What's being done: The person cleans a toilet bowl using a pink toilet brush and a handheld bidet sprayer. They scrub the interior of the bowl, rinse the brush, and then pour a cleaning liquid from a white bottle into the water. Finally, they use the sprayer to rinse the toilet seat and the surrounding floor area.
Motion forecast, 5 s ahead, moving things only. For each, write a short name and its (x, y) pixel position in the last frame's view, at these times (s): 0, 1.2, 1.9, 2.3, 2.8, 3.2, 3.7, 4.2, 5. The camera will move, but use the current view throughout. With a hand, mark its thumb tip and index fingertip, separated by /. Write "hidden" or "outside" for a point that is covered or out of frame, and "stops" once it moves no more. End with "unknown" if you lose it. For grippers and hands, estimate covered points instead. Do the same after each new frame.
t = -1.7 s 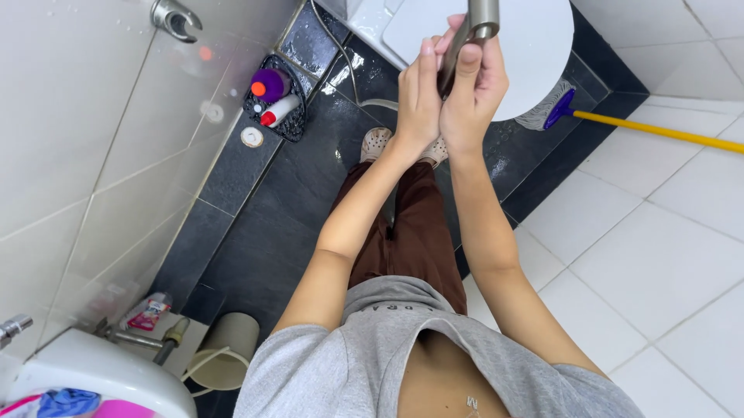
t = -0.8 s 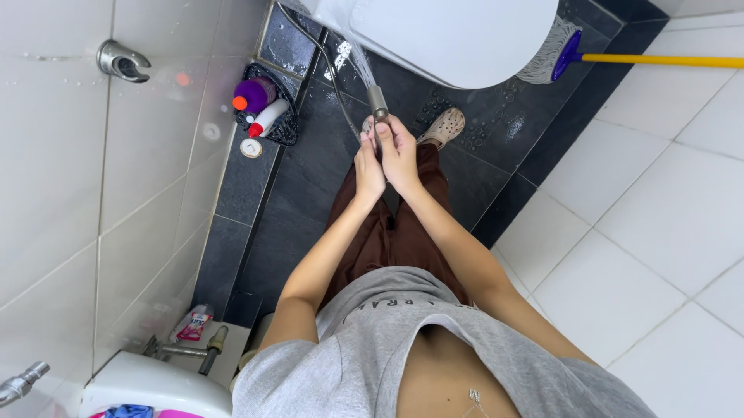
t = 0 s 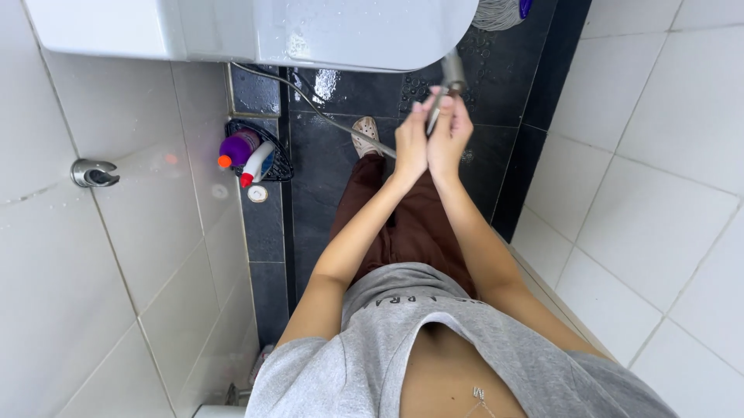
metal handheld bidet sprayer: (443, 95) (537, 44) (566, 74) (522, 43) (481, 49) (409, 72) (291, 119) (254, 112) (181, 110)
left hand: (418, 105)/(436, 102) (492, 47)/(501, 73) (537, 52)/(541, 74) (489, 56)/(500, 68) (449, 67)/(467, 75) (402, 97)/(410, 79) (306, 139)/(306, 111) (268, 135)/(270, 109) (193, 142)/(212, 105)
right hand: (454, 99)/(438, 92) (539, 52)/(522, 34) (567, 81)/(563, 54) (537, 47)/(520, 34) (491, 47)/(466, 48) (414, 71)/(401, 80) (289, 132)/(285, 132) (246, 126)/(247, 127) (184, 139)/(172, 120)

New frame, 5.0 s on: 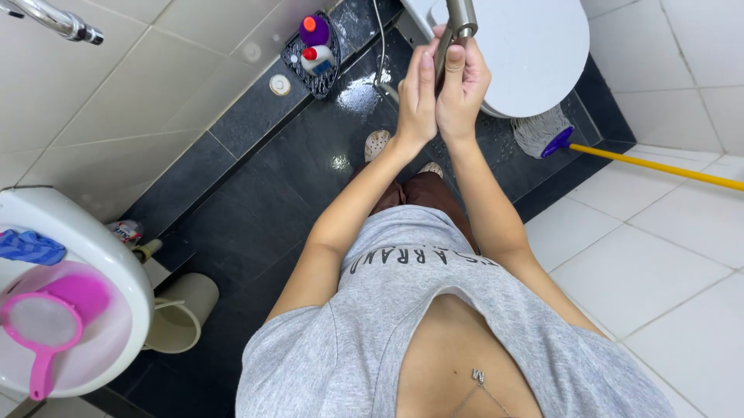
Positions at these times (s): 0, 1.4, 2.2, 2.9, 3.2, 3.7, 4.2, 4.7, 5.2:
metal handheld bidet sprayer: (451, 35) (529, 72) (522, 63) (531, 89) (534, 96) (527, 100) (534, 102) (542, 129) (527, 126)
left hand: (427, 61)/(448, 52) (516, 95)/(515, 80) (507, 89)/(513, 65) (513, 111)/(520, 97) (518, 109)/(521, 107) (520, 114)/(528, 97) (519, 106)/(516, 111) (534, 117)/(512, 131) (520, 125)/(507, 130)
right hand: (453, 55)/(435, 34) (541, 77)/(524, 93) (535, 69)/(518, 85) (549, 99)/(516, 109) (530, 102)/(522, 105) (525, 103)/(530, 88) (533, 105)/(533, 96) (534, 129)/(516, 128) (527, 135)/(503, 139)

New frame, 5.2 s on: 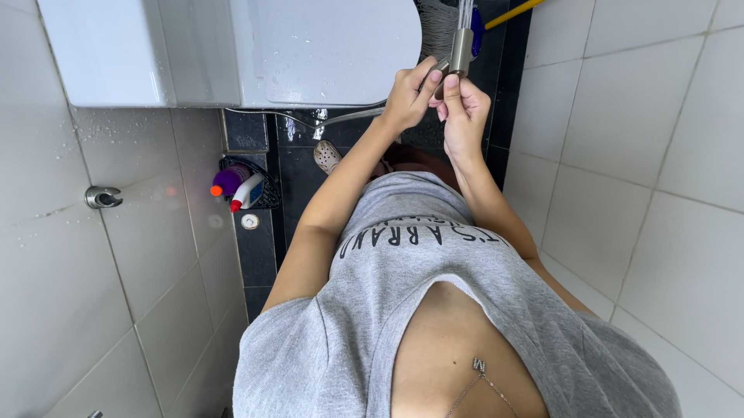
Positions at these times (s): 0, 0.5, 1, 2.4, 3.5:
metal handheld bidet sprayer: (449, 65) (444, 60) (444, 56) outside (83, 20)
left hand: (440, 71)/(436, 79) (426, 64)/(432, 82) (428, 67)/(434, 79) (411, 18)/outside (112, 33)/(87, 15)
right hand: (453, 77)/(435, 95) (439, 72)/(447, 75) (449, 66)/(435, 83) outside (67, 33)/(93, 19)

